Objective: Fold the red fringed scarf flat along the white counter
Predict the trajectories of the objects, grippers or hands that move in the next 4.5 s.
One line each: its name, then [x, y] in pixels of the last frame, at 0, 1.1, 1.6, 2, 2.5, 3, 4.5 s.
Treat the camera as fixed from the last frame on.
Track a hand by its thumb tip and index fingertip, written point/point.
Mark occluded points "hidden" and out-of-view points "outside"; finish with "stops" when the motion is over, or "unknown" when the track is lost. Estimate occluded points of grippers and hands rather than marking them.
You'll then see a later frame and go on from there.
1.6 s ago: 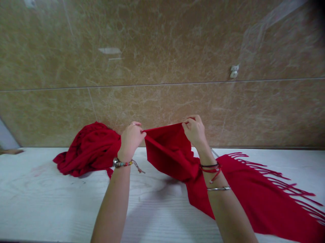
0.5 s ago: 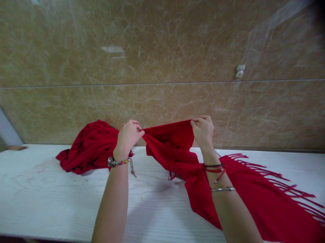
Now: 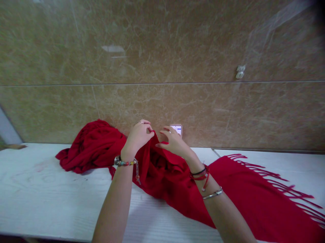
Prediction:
red fringed scarf: [178, 181] [181, 176] [180, 177] [185, 168] [186, 173] stops
left hand: [152, 132]/[153, 133] [139, 138]/[141, 139] [140, 133]/[142, 135] [143, 127]/[143, 131] [173, 143]/[166, 137] [174, 137]/[168, 133] [158, 137]/[158, 137]

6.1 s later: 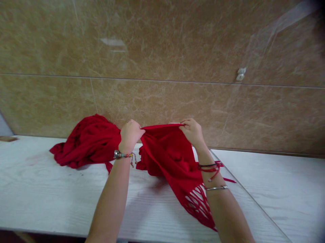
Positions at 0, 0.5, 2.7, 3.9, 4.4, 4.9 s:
red fringed scarf: [172, 161] [156, 155] hidden [171, 170] [162, 182] [162, 182]
left hand: [141, 130]/[141, 131] [124, 129]/[127, 129] unknown
right hand: [180, 126]/[178, 127] [191, 133]/[190, 131] [194, 129]/[188, 127] [237, 142]/[235, 146] [193, 169]/[189, 161] [197, 179]/[198, 179]

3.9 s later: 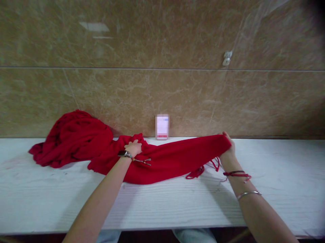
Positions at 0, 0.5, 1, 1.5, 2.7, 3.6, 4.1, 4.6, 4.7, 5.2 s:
red fringed scarf: [157, 162] [150, 174] [148, 174] [148, 181] [153, 171] [197, 129] [168, 182] [163, 187] [161, 188] [159, 186]
left hand: [144, 150]/[144, 148] [150, 156]/[151, 155] [153, 158]/[151, 160] [154, 169]/[161, 164] [155, 161]/[155, 159] [112, 66]/[112, 79] [141, 128]/[136, 130] [170, 156]/[169, 147] [167, 160]/[168, 152] [162, 157]/[166, 151]
right hand: [220, 131]/[218, 134] [179, 159]/[176, 152] [182, 168]/[182, 168] [177, 168]/[175, 167] [196, 144]/[194, 144] [315, 48]/[313, 51] [216, 129]/[214, 128] [185, 150]/[183, 145] [185, 150]/[183, 145] [186, 150]/[186, 145]

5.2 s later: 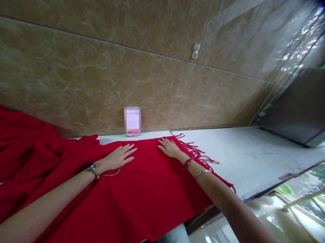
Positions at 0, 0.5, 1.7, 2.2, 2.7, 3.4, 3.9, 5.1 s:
red fringed scarf: [129, 192] [133, 185] [145, 182] [143, 185] [143, 184] [142, 182] stops
right hand: [159, 146]/[159, 140] [186, 137]/[183, 135] [188, 135]/[184, 133] [196, 140]/[191, 138] [208, 145]/[202, 142] [204, 159]/[197, 157] [209, 161]/[204, 161] [233, 164]/[225, 161]

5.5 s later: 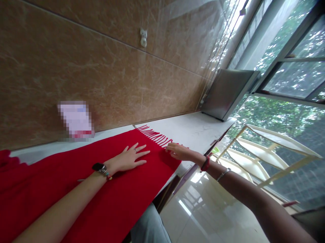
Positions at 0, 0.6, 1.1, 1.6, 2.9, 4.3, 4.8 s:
right hand: [172, 153]/[167, 155] [170, 150]/[164, 150] [168, 148]/[164, 150] [165, 146]/[160, 141] [145, 142]/[145, 134] [185, 145]/[185, 144] [185, 145]/[182, 146]

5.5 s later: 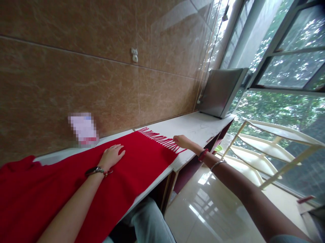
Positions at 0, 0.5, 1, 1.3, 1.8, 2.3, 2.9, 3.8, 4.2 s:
red fringed scarf: [107, 186] [107, 184] [107, 184] [107, 184] [107, 184] [103, 194] [101, 190] [101, 187] [106, 186]
right hand: [176, 142]/[174, 143] [167, 139]/[166, 135] [161, 142]/[158, 139] [138, 143]/[136, 136] [144, 139]/[143, 135] [147, 139]/[146, 135] [133, 142]/[131, 136] [120, 149]/[118, 142] [117, 157]/[113, 151]

